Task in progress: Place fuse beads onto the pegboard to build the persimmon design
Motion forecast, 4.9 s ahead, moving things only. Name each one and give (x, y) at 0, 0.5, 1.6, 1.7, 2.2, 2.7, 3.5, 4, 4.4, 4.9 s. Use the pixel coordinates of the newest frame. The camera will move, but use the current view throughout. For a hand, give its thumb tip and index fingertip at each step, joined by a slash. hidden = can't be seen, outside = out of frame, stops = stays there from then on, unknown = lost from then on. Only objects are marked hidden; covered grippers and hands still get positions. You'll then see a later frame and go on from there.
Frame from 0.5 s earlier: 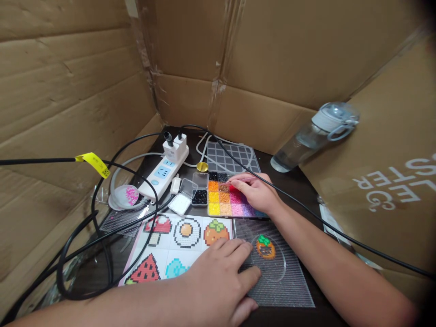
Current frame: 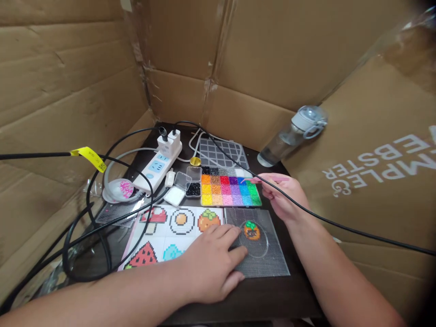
pink tweezers: (260, 180) (280, 241) (274, 238) (274, 238) (274, 238) (275, 239) (275, 239) (267, 200) (226, 174) (221, 175)
right hand: (259, 175)/(254, 179) (280, 239)/(271, 240) (269, 237)/(262, 238) (269, 237)/(262, 238) (269, 236)/(262, 237) (269, 236)/(262, 238) (269, 236)/(262, 238) (261, 198)/(255, 198) (221, 175)/(215, 177) (216, 174)/(213, 177)

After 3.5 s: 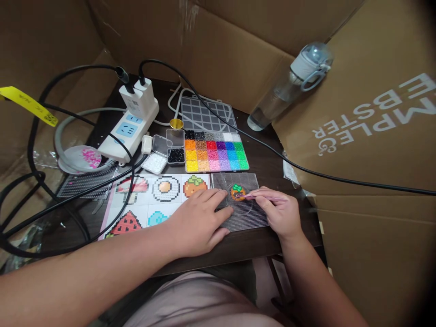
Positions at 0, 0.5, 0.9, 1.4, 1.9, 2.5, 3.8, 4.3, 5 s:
pink tweezers: (259, 197) (254, 161) (211, 136) (205, 137) (206, 139) (214, 131) (259, 197) stops
right hand: (254, 195)/(247, 197) (248, 159)/(242, 160) (205, 137)/(199, 139) (200, 136)/(196, 140) (199, 138)/(196, 141) (212, 123)/(208, 132) (254, 194)/(247, 196) stops

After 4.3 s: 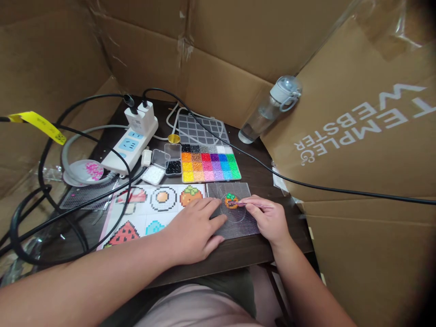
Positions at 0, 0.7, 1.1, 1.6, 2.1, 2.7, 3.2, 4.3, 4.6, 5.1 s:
pink tweezers: (249, 204) (250, 204) (250, 176) (202, 150) (202, 150) (202, 151) (231, 146) (250, 201) stops
right hand: (245, 203)/(239, 203) (246, 203)/(239, 203) (242, 177)/(236, 177) (195, 150)/(192, 152) (194, 150)/(191, 154) (195, 148)/(192, 153) (231, 142)/(225, 150) (245, 200)/(239, 203) stops

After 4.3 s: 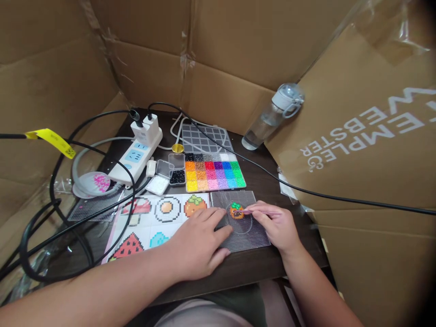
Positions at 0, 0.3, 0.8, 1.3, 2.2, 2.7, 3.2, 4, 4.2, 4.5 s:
pink tweezers: (256, 212) (256, 212) (255, 212) (261, 203) (208, 158) stops
right hand: (251, 210)/(245, 213) (251, 211)/(244, 212) (251, 210)/(245, 212) (254, 201)/(247, 201) (203, 157)/(199, 159) (201, 159)/(197, 162) stops

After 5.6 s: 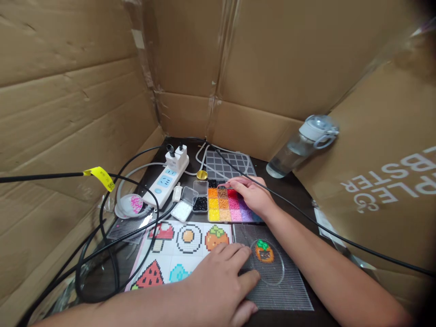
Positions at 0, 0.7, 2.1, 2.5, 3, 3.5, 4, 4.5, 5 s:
pink tweezers: (231, 184) (290, 222) (294, 264) (300, 236) (230, 184) (228, 187) stops
left hand: (260, 312)/(260, 277) (255, 305)/(261, 276) (253, 302)/(260, 278) (259, 314)/(260, 280) (260, 318)/(262, 277) (259, 318)/(262, 277) (259, 317)/(262, 278) (258, 295)/(261, 277) (263, 305)/(264, 279)
right hand: (230, 181)/(226, 185) (295, 221)/(285, 221) (286, 259)/(278, 261) (288, 232)/(279, 230) (229, 181)/(224, 184) (220, 187)/(215, 190) stops

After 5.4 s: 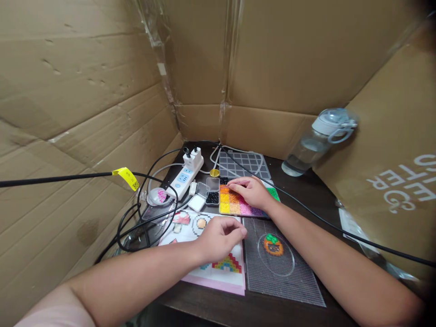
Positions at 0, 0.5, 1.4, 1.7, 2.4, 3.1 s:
pink tweezers: (236, 185) (237, 184) (282, 188) (286, 205) (298, 253) (297, 252)
left hand: (250, 230)/(247, 239) (248, 232)/(244, 240) (246, 236)/(243, 245) (247, 239)/(245, 248) stops
right hand: (229, 184)/(226, 187) (229, 185)/(226, 187) (281, 183)/(277, 184) unknown

